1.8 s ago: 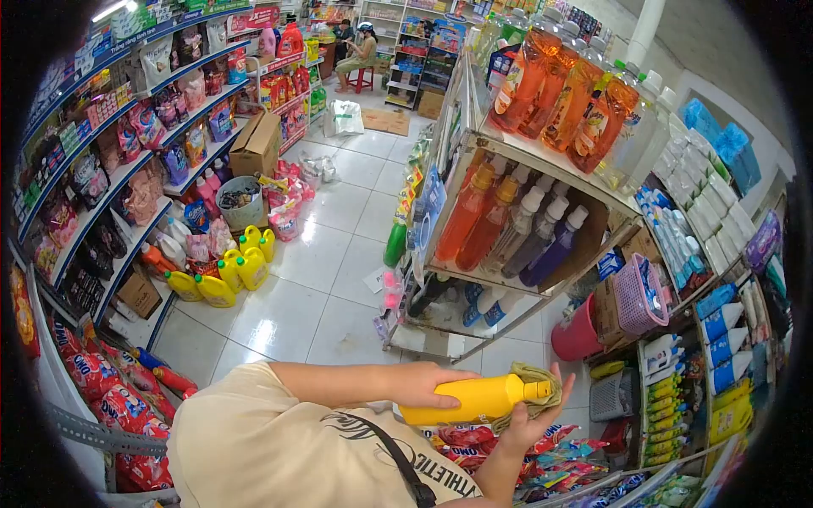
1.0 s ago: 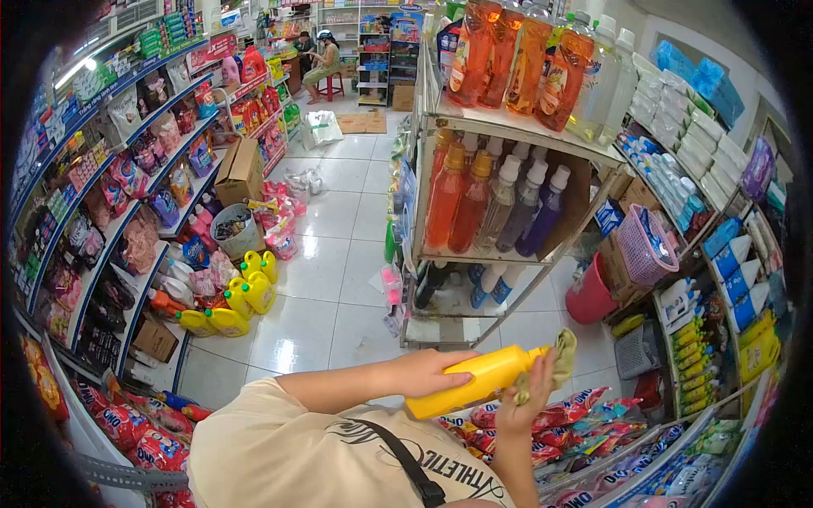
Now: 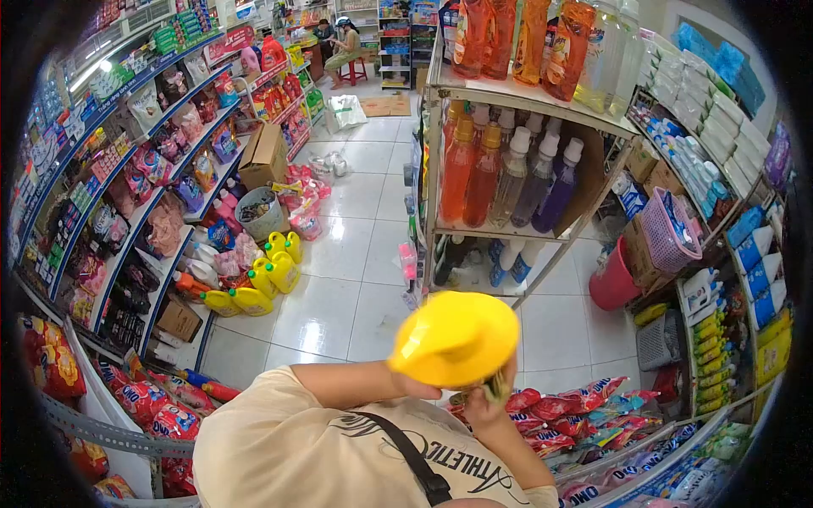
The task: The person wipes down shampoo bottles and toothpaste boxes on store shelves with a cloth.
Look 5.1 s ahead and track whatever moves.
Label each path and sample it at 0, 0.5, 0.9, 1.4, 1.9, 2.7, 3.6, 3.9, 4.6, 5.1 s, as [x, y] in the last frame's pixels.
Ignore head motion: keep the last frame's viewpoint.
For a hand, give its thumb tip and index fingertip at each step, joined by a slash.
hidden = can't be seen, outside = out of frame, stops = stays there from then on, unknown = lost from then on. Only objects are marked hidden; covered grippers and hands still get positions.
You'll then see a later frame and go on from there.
yellow pump shampoo bottle: [455, 340] [473, 347] [390, 231] [321, 213] [287, 242] hidden [344, 275] [285, 255] [290, 234] [307, 255]
olive green cloth: [485, 387] [443, 324] [415, 279] [321, 231] [296, 188] [326, 222] [322, 224] [314, 248] [341, 244] [345, 269]
left hand: [444, 403]/[457, 334] [448, 381]/[468, 295] [380, 245]/[375, 213] [300, 226]/[304, 204] [274, 256]/[277, 229] unknown
right hand: [475, 386]/[510, 330] [480, 328]/[469, 313] [388, 306]/[414, 267] [309, 246]/[325, 195] [291, 198]/[306, 167] [329, 251]/[316, 194] [328, 255]/[303, 217] [327, 281]/[304, 239] [339, 266]/[311, 233] [337, 270]/[324, 283]

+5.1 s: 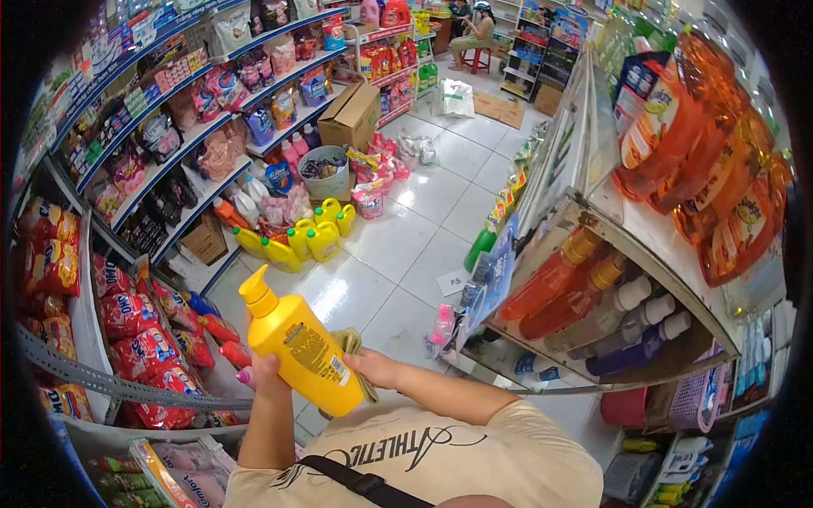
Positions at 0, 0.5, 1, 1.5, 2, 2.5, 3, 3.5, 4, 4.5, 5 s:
yellow pump shampoo bottle: [302, 348] [239, 335] [154, 336] [137, 347] [142, 324] [158, 449] hidden hidden hidden [51, 305] hidden
olive green cloth: [352, 353] [254, 326] [234, 354] [222, 370] [191, 331] [191, 385] [174, 383] [169, 413] [159, 383] [178, 254] [209, 216]
left hand: [271, 355]/[265, 302] [270, 355]/[229, 324] [190, 362]/[141, 329] [143, 359]/[134, 328] [167, 326]/[136, 332] [168, 437]/[173, 477] unknown
right hand: [340, 357]/[324, 353] [258, 359]/[252, 316] [201, 323]/[200, 327] [191, 358]/[197, 365] [166, 330]/[171, 344] [168, 372]/[184, 393] [155, 365]/[165, 380] [154, 395]/[160, 409] [146, 368]/[150, 383] [174, 236]/[172, 250] [211, 198]/[206, 208]

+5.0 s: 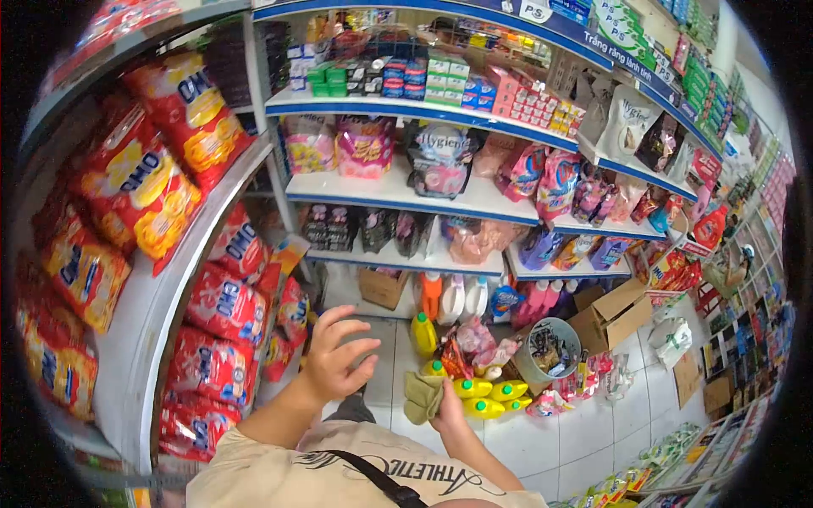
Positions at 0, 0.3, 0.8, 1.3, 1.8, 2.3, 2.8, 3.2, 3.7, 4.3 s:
olive green cloth: [423, 396] [430, 328] [441, 321] [454, 323] [473, 309] [520, 366] [510, 387] [526, 389] [532, 359] [513, 385]
green and white P/S toothpaste box: [438, 65] [438, 65] [437, 56] [426, 63] [454, 314] [515, 341] [519, 364] [531, 367] [505, 359] [491, 386]
left hand: [372, 358]/[374, 345] [385, 180]/[381, 143] [441, 78]/[438, 55] [427, 80]/[418, 56] [463, 318]/[460, 301] [524, 332]/[526, 314] [435, 374]/[442, 372] [488, 358]/[484, 362] [520, 339]/[521, 366] [496, 373]/[502, 396]
right hand: [446, 379]/[427, 376] [454, 317]/[443, 311] [457, 318]/[450, 316] [471, 321]/[464, 319] [465, 326]/[481, 298] [502, 367]/[526, 344] [515, 369]/[526, 366] [523, 372]/[538, 369] [518, 374]/[540, 353] [536, 383]/[517, 380]

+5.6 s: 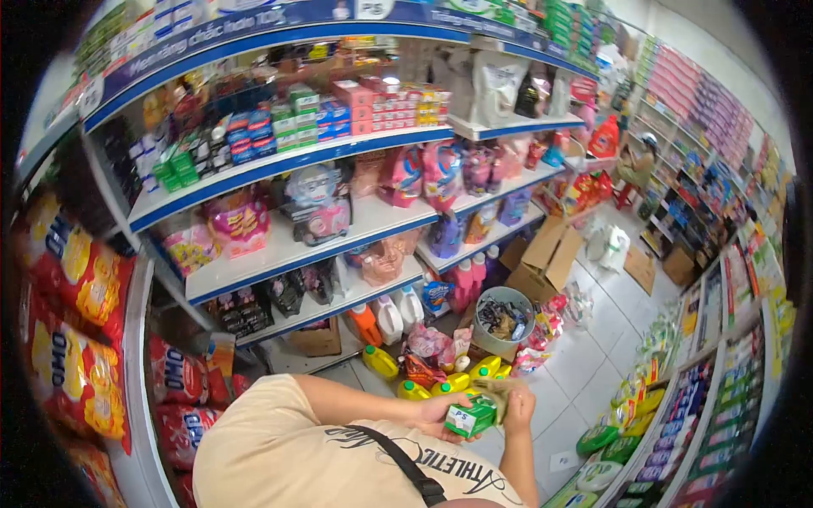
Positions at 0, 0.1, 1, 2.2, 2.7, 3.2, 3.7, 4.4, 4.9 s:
olive green cloth: [498, 395] [508, 394] [492, 404] hidden [555, 381] [487, 394] [489, 401] [490, 402] [479, 427]
green and white P/S toothpaste box: [473, 415] [476, 414] [474, 410] [501, 374] [526, 384] [473, 387] [457, 385] [466, 392] [471, 421]
left hand: [469, 405]/[484, 420] [467, 403]/[483, 419] [471, 398]/[483, 415] [480, 411]/[495, 365] [443, 417]/[436, 414] [478, 365]/[484, 374] [457, 370]/[461, 362] [457, 387]/[466, 354] [465, 421]/[485, 380]
right hand: [511, 390]/[496, 389] [522, 385]/[500, 386] [512, 392]/[500, 391] [533, 357]/[514, 344] [555, 373]/[541, 362] [475, 419]/[490, 383] [470, 420]/[489, 394] [485, 409]/[489, 399] [470, 414]/[460, 417]

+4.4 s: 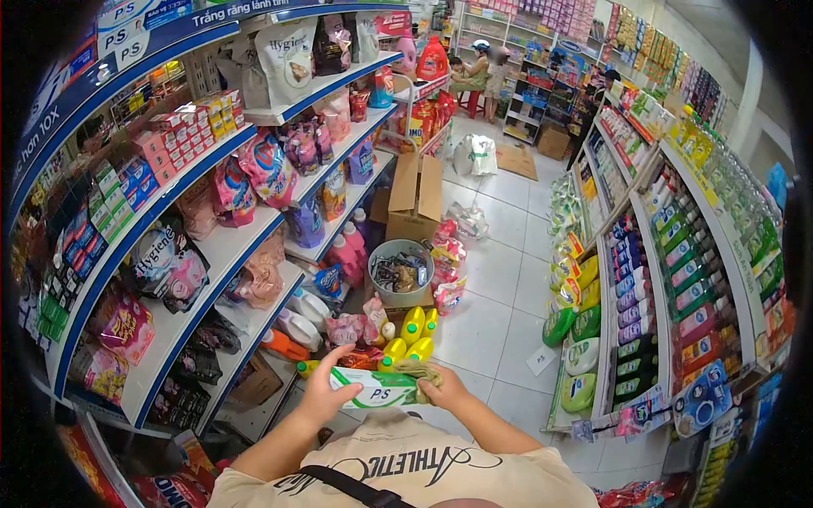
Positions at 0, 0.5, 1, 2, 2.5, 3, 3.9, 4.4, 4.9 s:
olive green cloth: [417, 373] [423, 399] [394, 391] [443, 399] [445, 361] [420, 351] [433, 350] [454, 319] [475, 305]
green and white P/S toothpaste box: [376, 387] [401, 411] [384, 403] [407, 415] [388, 389] [412, 328] [422, 314] [428, 328] [437, 335]
left hand: [362, 390]/[354, 350] [395, 413]/[389, 364] [389, 412]/[382, 365] [373, 417]/[377, 399] [358, 389]/[366, 398] [378, 368]/[393, 355] [397, 370]/[402, 348] [406, 384]/[415, 368] [415, 384]/[418, 360]
right hand: [415, 383]/[414, 370] [406, 393]/[401, 398] [374, 383]/[377, 383] [426, 401]/[430, 408] [440, 356]/[441, 338] [398, 369]/[408, 334] [420, 363]/[435, 324] [436, 332]/[450, 303] [457, 315]/[457, 302]

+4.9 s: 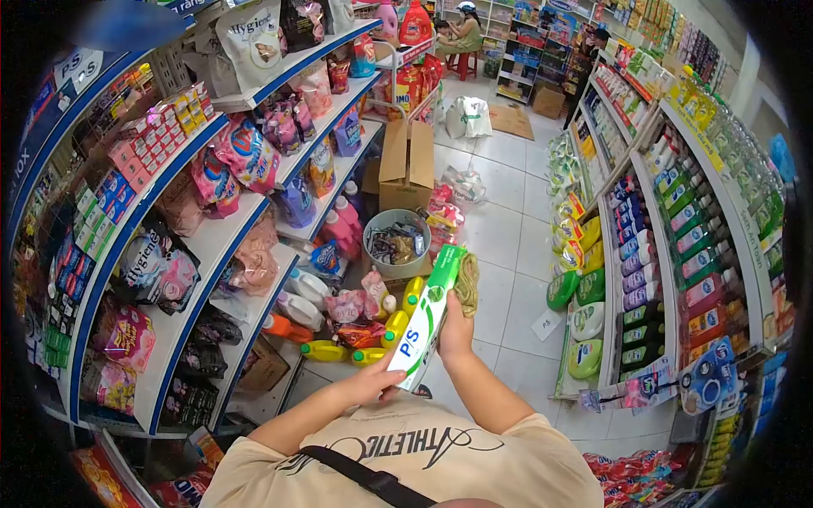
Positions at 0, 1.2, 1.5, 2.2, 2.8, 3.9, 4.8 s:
olive green cloth: [466, 283] [335, 338] [325, 345] [348, 378] [311, 335] [399, 289] [422, 305]
green and white P/S toothpaste box: [427, 317] [295, 357] [266, 350] [269, 356] [306, 351] [382, 315] [211, 301]
left hand: [405, 372]/[408, 345] [233, 352]/[240, 331] [215, 334]/[221, 326] [259, 360]/[261, 335] [308, 365]/[305, 340] [391, 330]/[376, 299] [229, 349]/[184, 316]
right hand: [447, 295]/[447, 279] [330, 359]/[320, 347] [307, 350]/[306, 343] [325, 368]/[335, 368] [316, 330]/[308, 341] [413, 292]/[395, 289] [443, 285]/[421, 282]

